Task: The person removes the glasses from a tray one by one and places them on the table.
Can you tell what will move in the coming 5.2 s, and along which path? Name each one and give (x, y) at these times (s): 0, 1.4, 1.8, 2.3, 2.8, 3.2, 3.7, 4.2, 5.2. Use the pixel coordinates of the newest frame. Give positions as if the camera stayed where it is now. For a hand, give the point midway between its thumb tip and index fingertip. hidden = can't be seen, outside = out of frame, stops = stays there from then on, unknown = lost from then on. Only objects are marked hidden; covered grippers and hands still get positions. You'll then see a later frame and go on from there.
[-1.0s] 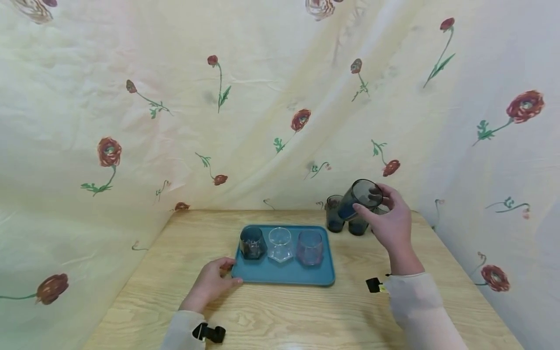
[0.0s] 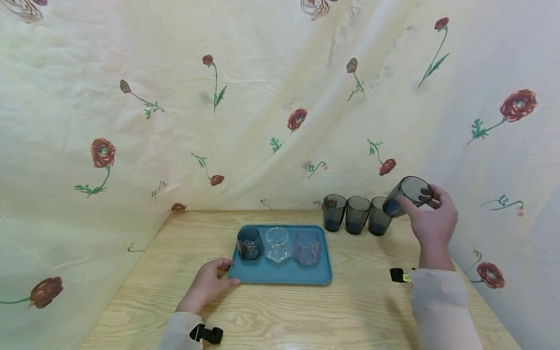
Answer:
tall smoky gray glass: (407, 196) (410, 224) (410, 225) (407, 219) stops
right hand: (425, 188) (427, 213) (426, 215) (423, 211) (422, 210) (423, 210) (424, 209) (400, 202) (322, 233)

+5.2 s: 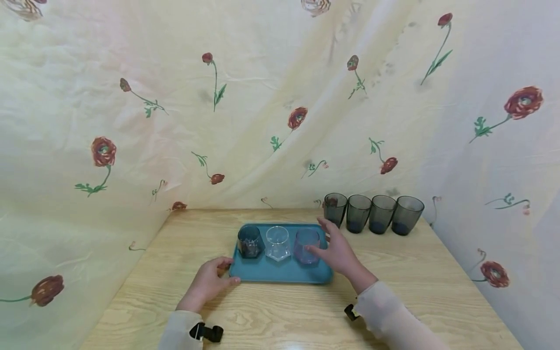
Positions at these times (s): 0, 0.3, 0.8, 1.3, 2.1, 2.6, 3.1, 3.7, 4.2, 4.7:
pink faceted glass: (307, 247) (307, 247) (307, 247) (308, 247) (323, 235) (338, 232) stops
right hand: (322, 232) (319, 236) (318, 242) (317, 243) (335, 232) (350, 230) (355, 232) stops

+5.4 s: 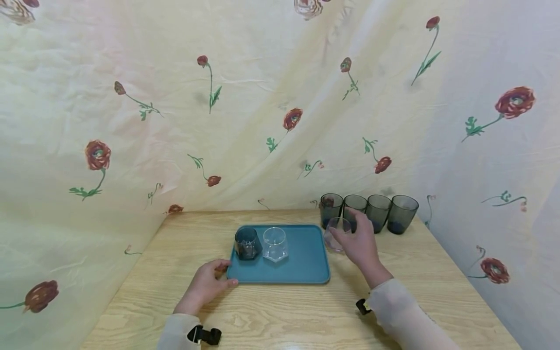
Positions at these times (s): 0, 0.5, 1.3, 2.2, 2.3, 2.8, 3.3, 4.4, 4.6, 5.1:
clear faceted glass: (275, 244) (275, 244) (275, 244) (275, 244) (275, 244) (276, 244) (278, 242) (304, 232) (313, 233) (343, 229)
right hand: (347, 218) (316, 223) (289, 236) (286, 240) (286, 241) (287, 241) (288, 240) (316, 232) (326, 231) (356, 229)

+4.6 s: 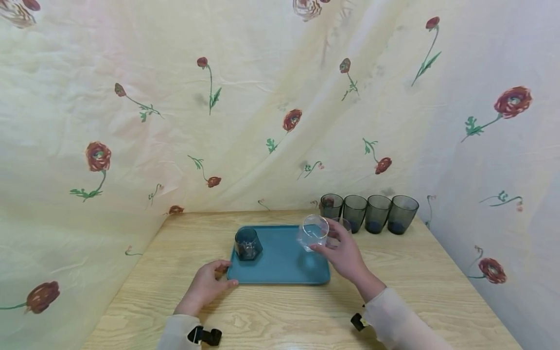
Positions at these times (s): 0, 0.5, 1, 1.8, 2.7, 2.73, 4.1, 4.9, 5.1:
clear faceted glass: (312, 233) (343, 230) (371, 224) (372, 236) (368, 236) stops
right hand: (326, 232) (356, 230) (385, 223) (385, 232) (384, 236) (384, 236) (387, 235) (376, 218) (362, 216)

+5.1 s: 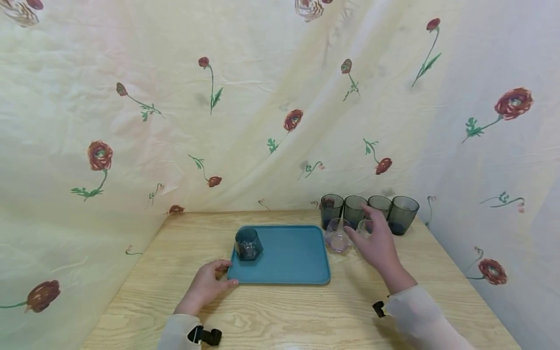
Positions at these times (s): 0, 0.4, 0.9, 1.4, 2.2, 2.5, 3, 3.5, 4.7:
short dark faceted glass: (248, 244) (248, 244) (248, 244) (248, 244) (248, 244) (249, 242) (248, 243) (249, 242) (264, 234)
right hand: (363, 216) (342, 215) (315, 217) (290, 223) (265, 235) (259, 237) (257, 240) (257, 240) (272, 230)

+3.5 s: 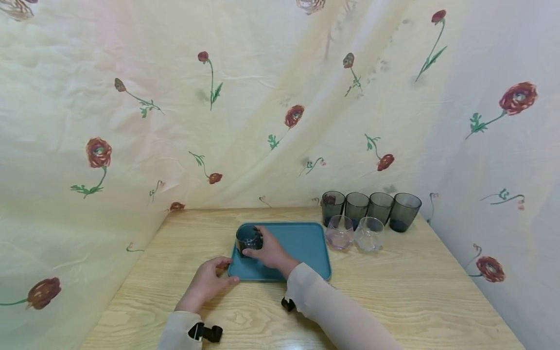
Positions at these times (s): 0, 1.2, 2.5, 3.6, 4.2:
short dark faceted glass: (249, 239) (265, 231) (342, 215) (403, 218) (411, 227)
right hand: (257, 237) (272, 228) (351, 214) (414, 217) (422, 226)

